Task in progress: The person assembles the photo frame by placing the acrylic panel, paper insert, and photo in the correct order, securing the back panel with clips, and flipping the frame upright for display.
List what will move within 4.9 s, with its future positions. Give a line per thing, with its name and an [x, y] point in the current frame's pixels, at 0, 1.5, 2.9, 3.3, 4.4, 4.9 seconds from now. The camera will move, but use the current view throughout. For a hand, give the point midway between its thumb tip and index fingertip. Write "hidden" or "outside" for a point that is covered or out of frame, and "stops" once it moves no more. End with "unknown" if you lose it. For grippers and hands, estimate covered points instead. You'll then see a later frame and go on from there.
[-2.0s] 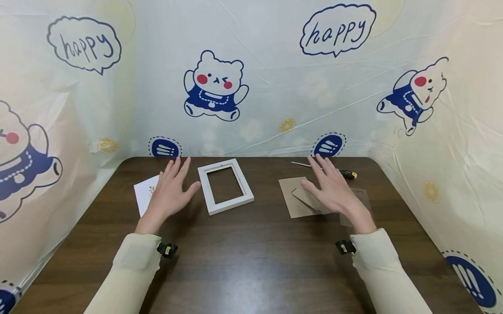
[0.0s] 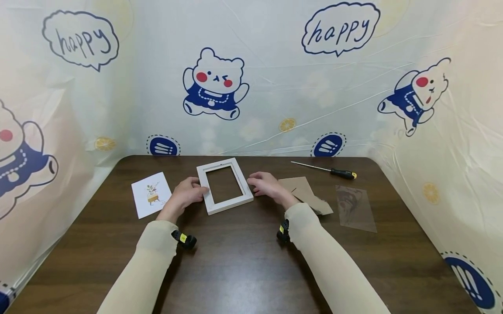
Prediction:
white photo frame: [224, 185] [229, 188] [240, 197] [244, 199] [252, 205] [254, 206]
left hand: [196, 185] [202, 191] [213, 197] [216, 199] [225, 203] [227, 203]
right hand: [241, 179] [241, 189] [251, 198] [255, 202] [263, 207] [266, 208]

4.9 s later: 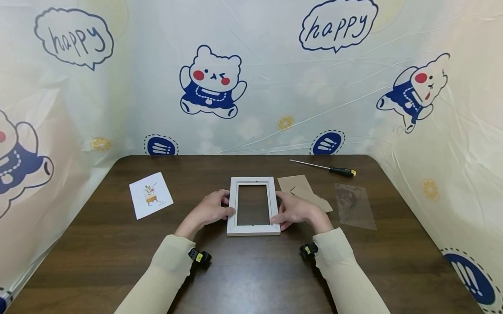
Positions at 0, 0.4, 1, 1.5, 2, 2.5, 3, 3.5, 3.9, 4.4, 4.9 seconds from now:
right hand: [265, 207] [267, 208] [268, 208] [272, 203] [308, 182] [347, 190] [353, 200] stops

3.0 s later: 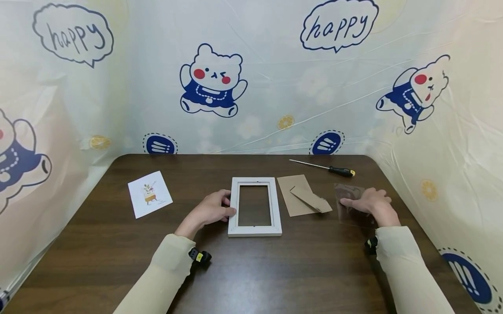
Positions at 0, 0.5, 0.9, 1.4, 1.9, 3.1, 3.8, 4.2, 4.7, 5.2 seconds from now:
clear acrylic panel: [354, 205] [355, 205] [353, 205] [351, 204] [352, 205] [357, 201] [354, 191] [338, 183] [312, 183] [288, 186]
right hand: [352, 200] [351, 199] [351, 199] [352, 199] [353, 201] [361, 194] [356, 181] [341, 176] [316, 174] [292, 179]

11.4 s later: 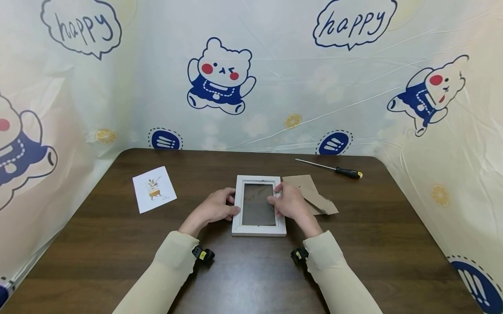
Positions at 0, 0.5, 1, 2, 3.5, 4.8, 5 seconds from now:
right hand: [264, 196] [264, 196] [264, 196] [264, 195] [276, 194] [273, 201] [273, 201]

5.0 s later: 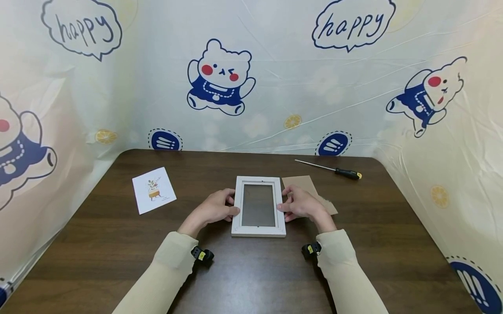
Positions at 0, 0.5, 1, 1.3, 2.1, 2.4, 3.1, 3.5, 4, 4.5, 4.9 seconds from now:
white photo with plant illustration: [154, 190] [154, 190] [154, 190] [155, 191] [156, 189] [155, 189] [158, 187] [159, 187] [158, 186] [162, 181] [166, 180]
left hand: [231, 202] [216, 188] [174, 175] [159, 176] [155, 179] [156, 181] [158, 181] [162, 183] [163, 183] [161, 173] [167, 167]

